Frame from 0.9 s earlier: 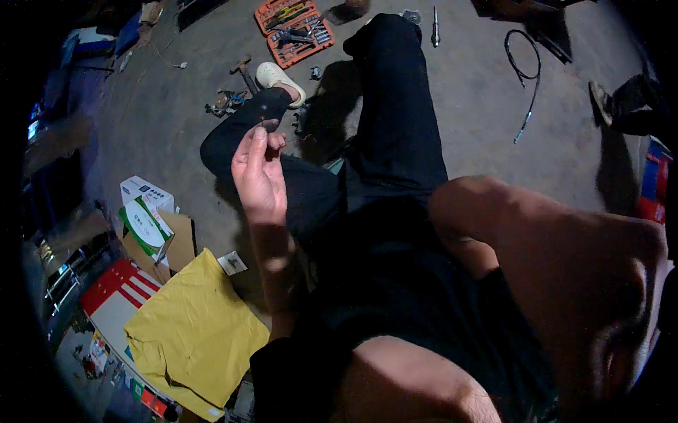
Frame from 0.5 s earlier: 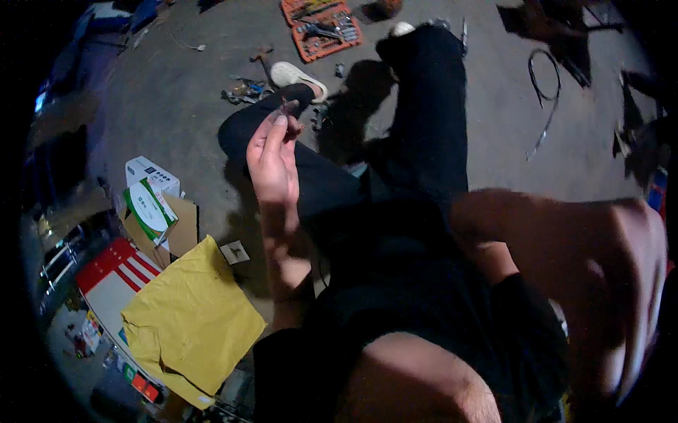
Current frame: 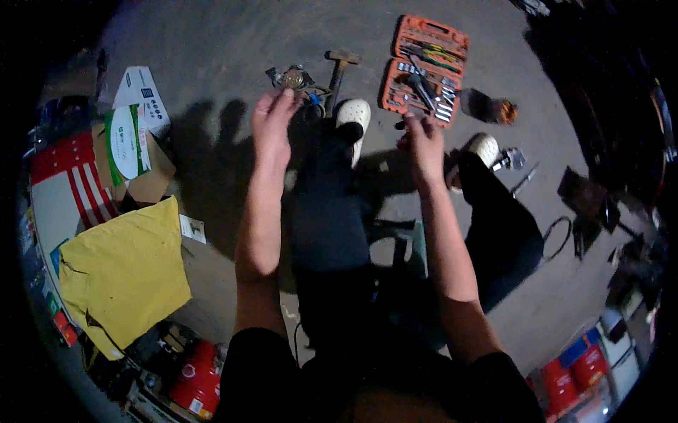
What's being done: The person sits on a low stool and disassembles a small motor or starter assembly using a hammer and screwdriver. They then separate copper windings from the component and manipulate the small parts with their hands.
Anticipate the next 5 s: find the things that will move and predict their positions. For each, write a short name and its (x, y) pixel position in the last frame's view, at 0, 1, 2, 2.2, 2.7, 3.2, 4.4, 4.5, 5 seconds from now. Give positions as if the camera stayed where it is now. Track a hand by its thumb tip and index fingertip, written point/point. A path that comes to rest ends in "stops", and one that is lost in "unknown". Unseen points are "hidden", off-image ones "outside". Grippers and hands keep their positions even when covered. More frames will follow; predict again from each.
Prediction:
rusty hammer with dark handle: (337, 77) (348, 71) (349, 69) (356, 60) (348, 58) (356, 56) stops
small motor part with copper winding: (289, 97) (305, 77) (329, 70) (327, 67) (321, 74) (315, 81) (353, 389) (353, 392) (388, 408)
left hand: (286, 94)/(287, 90) (312, 70)/(309, 69) (332, 68)/(327, 73) (331, 69)/(328, 74) (319, 68)/(319, 69) (314, 75)/(313, 74) (325, 386)/(344, 388) (331, 392)/(351, 392) (372, 411)/(390, 407)
right hand: (409, 113)/(404, 117) (347, 72)/(350, 76) (358, 80)/(369, 91) (360, 76)/(367, 86) (348, 67)/(355, 78) (371, 80)/(375, 77) outside outside/(435, 411) outside/(408, 419)

